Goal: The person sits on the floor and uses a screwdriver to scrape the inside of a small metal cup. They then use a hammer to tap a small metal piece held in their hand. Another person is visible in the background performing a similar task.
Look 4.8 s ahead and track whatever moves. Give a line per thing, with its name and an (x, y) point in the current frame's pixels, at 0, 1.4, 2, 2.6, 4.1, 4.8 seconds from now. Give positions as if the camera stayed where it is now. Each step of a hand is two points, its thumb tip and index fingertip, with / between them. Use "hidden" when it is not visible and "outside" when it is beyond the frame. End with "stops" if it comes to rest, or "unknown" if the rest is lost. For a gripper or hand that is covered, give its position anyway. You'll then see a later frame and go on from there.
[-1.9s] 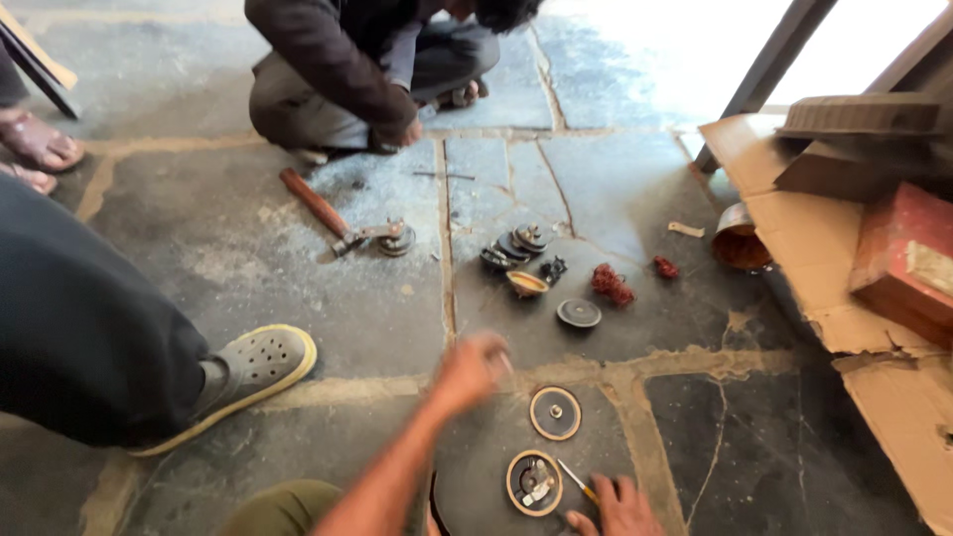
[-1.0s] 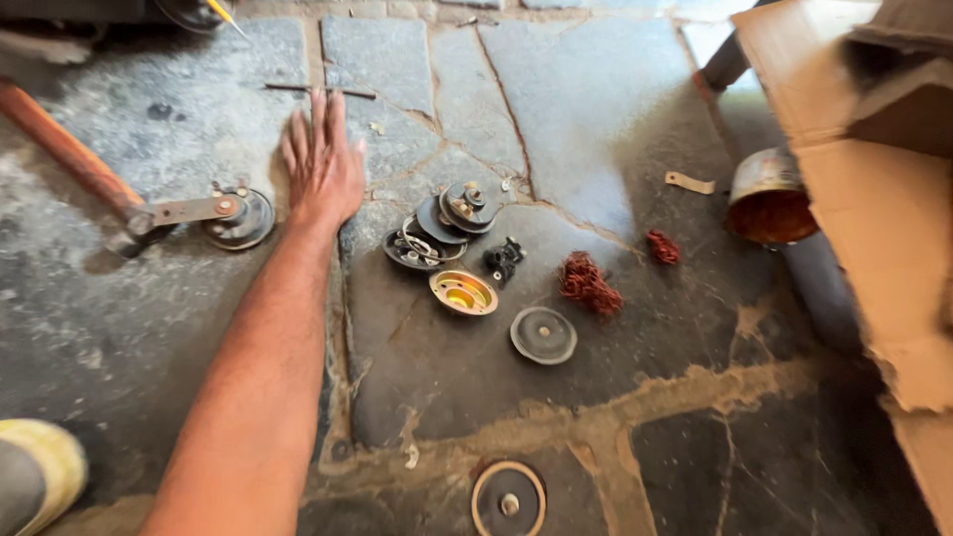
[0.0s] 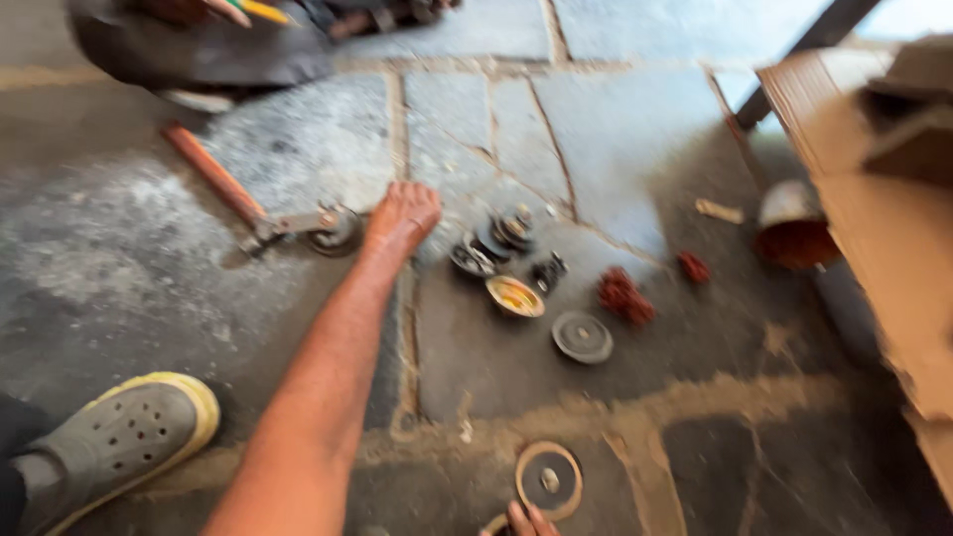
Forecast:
thin metal punch rod: hidden hidden hidden (404, 447) (463, 515) (463, 515)
open round metal horn cup: (500, 529) outside outside (449, 334) (404, 116) (404, 116)
left hand: (434, 191)/(434, 185) outside outside outside/(301, 535) (336, 513)/(393, 492) (290, 471)/(371, 431)

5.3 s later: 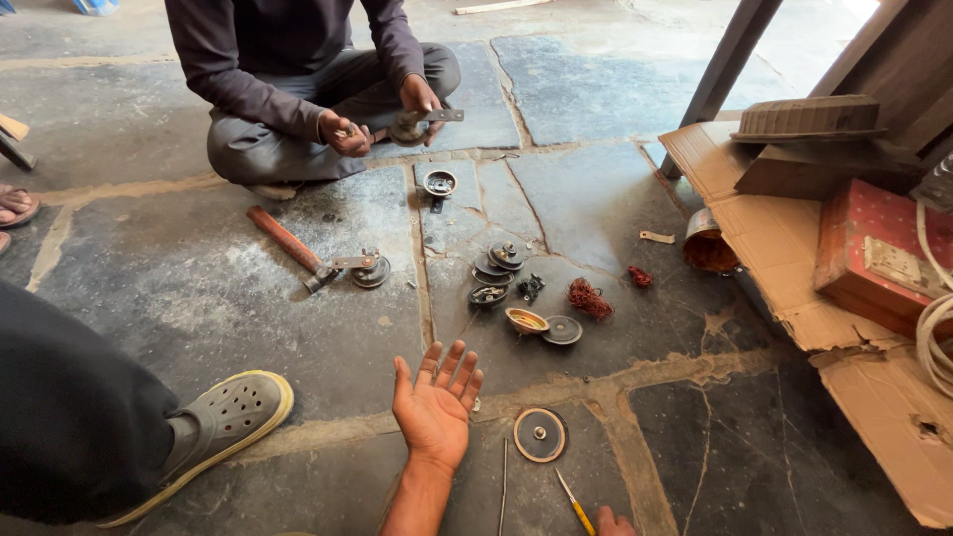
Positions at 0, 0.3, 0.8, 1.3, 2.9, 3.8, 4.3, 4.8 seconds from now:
yellow and black screwdriver: (582, 517) (582, 517) (582, 517) (582, 517) (582, 517) (550, 512) outside outside
round metal horn with flat bracket: (371, 271) (371, 271) (371, 271) (371, 271) (363, 258) (409, 384) (525, 529) outside
left hand: (396, 359)/(438, 346) (394, 358)/(437, 345) (367, 361)/(414, 338) (357, 370)/(389, 365) (363, 269)/(364, 234) (432, 411)/(398, 364) outside outside
right hand: (581, 514)/(592, 480) (580, 521)/(593, 486) outside/(598, 515) outside/(594, 507) (584, 491)/(587, 471) outside/(571, 505) outside outside

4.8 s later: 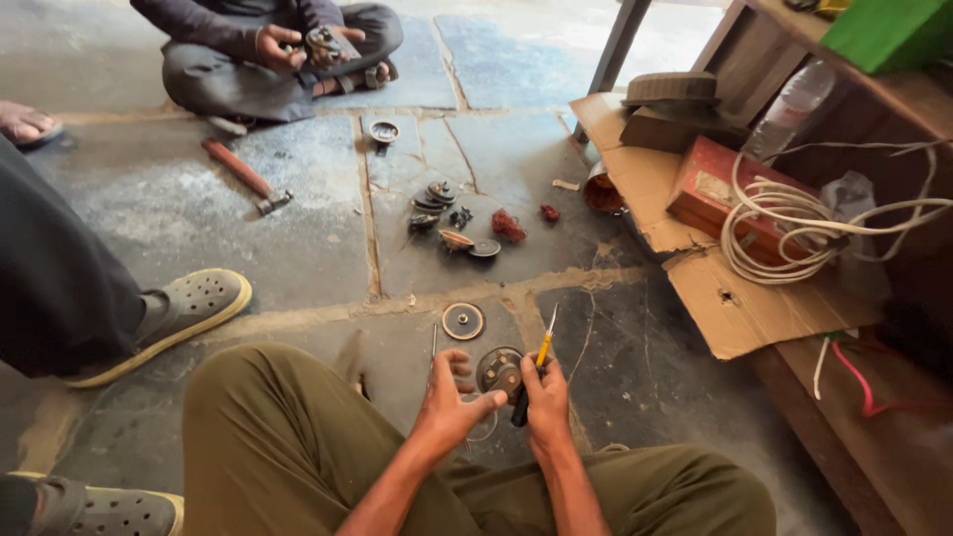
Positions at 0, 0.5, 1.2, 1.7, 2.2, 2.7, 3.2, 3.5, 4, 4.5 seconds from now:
yellow and black screwdriver: (542, 354) (528, 354) (506, 322) (482, 321) (475, 332) (490, 324) (486, 310) (481, 301) (474, 345) (460, 343)
round metal horn with flat bracket: (502, 372) (468, 373) (456, 326) (452, 323) (450, 323) (450, 330) (446, 323) (452, 322) (445, 331) (438, 328)
left hand: (501, 397)/(467, 354) (462, 379)/(452, 351) (458, 330)/(446, 308) (450, 323)/(444, 301) (452, 318)/(442, 301) (451, 327)/(444, 306) (448, 301)/(427, 285) (453, 307)/(435, 297) (442, 328)/(439, 303) (437, 325)/(447, 297)
right hand: (524, 348)/(523, 344) (527, 368)/(535, 350) (509, 332)/(515, 319) (483, 326)/(490, 315) (473, 332)/(478, 327) (486, 330)/(497, 321) (489, 293)/(503, 285) (481, 286)/(496, 285) (475, 337)/(477, 335) (456, 335)/(462, 327)

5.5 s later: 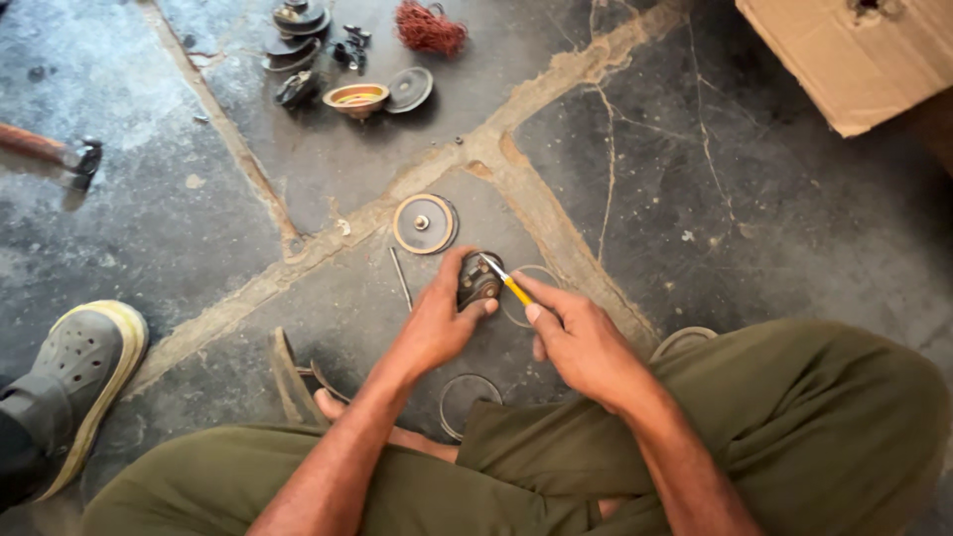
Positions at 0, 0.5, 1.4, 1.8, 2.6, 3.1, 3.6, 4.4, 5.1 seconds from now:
thin metal punch rod: (404, 283) (404, 283) (404, 283) (375, 274) (457, 268) (452, 267) (502, 311) (332, 254) (487, 317)
yellow and black screwdriver: (520, 293) (557, 265) (552, 306) (559, 292) stops
round metal horn with flat bracket: (478, 280) (470, 262) (476, 243) stops
wooden-handled ball-peen hammer: (24, 143) (24, 143) (24, 143) (24, 143) (24, 107) (54, 163) (313, 279) (383, 331) (442, 346)
left hand: (491, 303)/(473, 252) (477, 289)/(453, 241) (418, 281)/(393, 263) (408, 292)/(380, 266) (130, 151)/(82, 105) (146, 156)/(119, 123) (403, 320)/(398, 272) (378, 221)/(401, 225) (500, 308)/(495, 300)
right hand: (533, 312)/(519, 277) (566, 292)/(578, 265) (559, 282)/(585, 235) (521, 287)/(534, 250) (464, 294)/(463, 278) (467, 294)/(467, 290) (495, 291)/(496, 277) (463, 389)/(424, 330) (524, 300)/(521, 264)

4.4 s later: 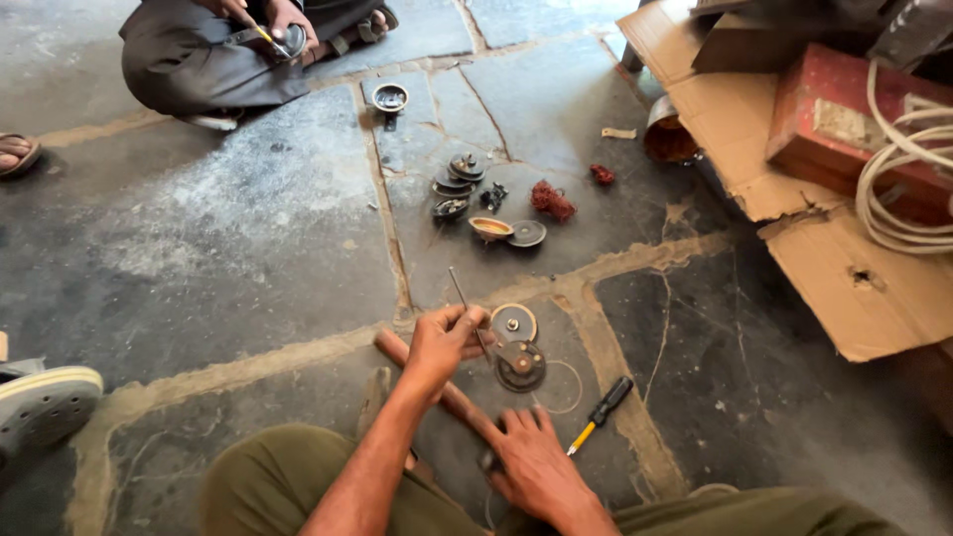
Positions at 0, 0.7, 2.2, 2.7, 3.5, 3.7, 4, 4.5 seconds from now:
thin metal punch rod: (468, 311) (566, 391) (555, 364) (558, 378) (540, 365) (503, 314) (522, 324) (551, 334)
round metal horn with flat bracket: (520, 365) (520, 365) (538, 367) (540, 372) (528, 370) (524, 370) (524, 370) (551, 351)
wooden-handled ball-peen hammer: (447, 396) (499, 421) (499, 421) (499, 421) (529, 462) (551, 403) (683, 398) (732, 371)
left hand: (477, 308)/(489, 317) (553, 404)/(546, 400) (537, 382)/(550, 343) (557, 392)/(559, 382) (554, 379)/(552, 363) (547, 323)/(545, 313) (551, 334)/(540, 331) (559, 368)/(552, 360)
right hand: (492, 478)/(476, 410) (576, 403)/(580, 373) (573, 376)/(573, 365) (590, 404)/(585, 376) (545, 475)/(525, 457) (570, 473)/(545, 457) (651, 417)/(647, 401) (779, 327)/(738, 328)

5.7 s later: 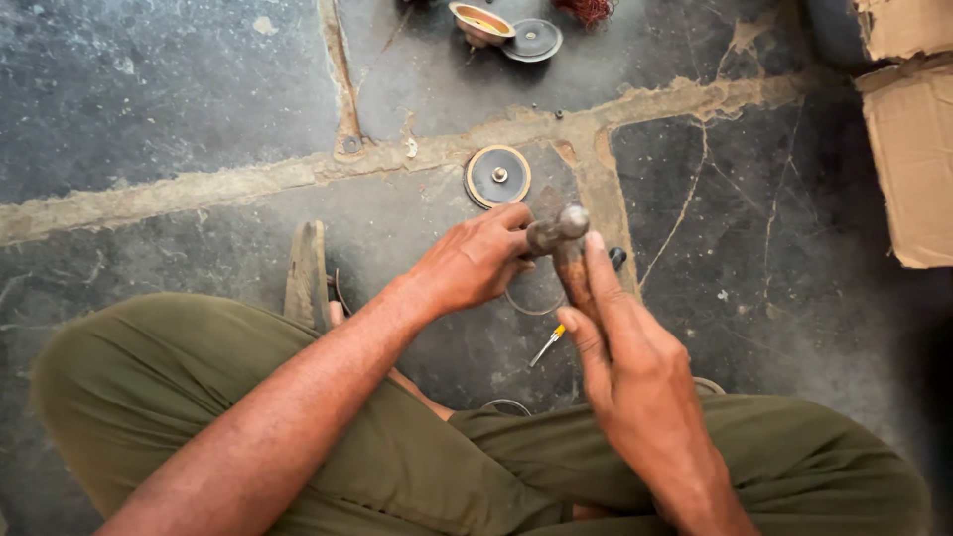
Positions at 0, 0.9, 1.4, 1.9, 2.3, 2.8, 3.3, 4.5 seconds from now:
thin metal punch rod: hidden hidden (538, 246) (536, 242) (536, 247) (537, 252) (542, 247) (526, 230)
wooden-handled ball-peen hammer: (585, 298) (586, 307) (616, 312) (672, 315) (738, 335) (741, 361) (665, 336) (670, 280)
right hand: (573, 315)/(601, 240) (577, 319)/(605, 246) (595, 316)/(638, 241) (643, 326)/(707, 257) (712, 351)/(793, 273) (721, 368)/(794, 288) (642, 319)/(678, 250) (656, 298)/(713, 227)

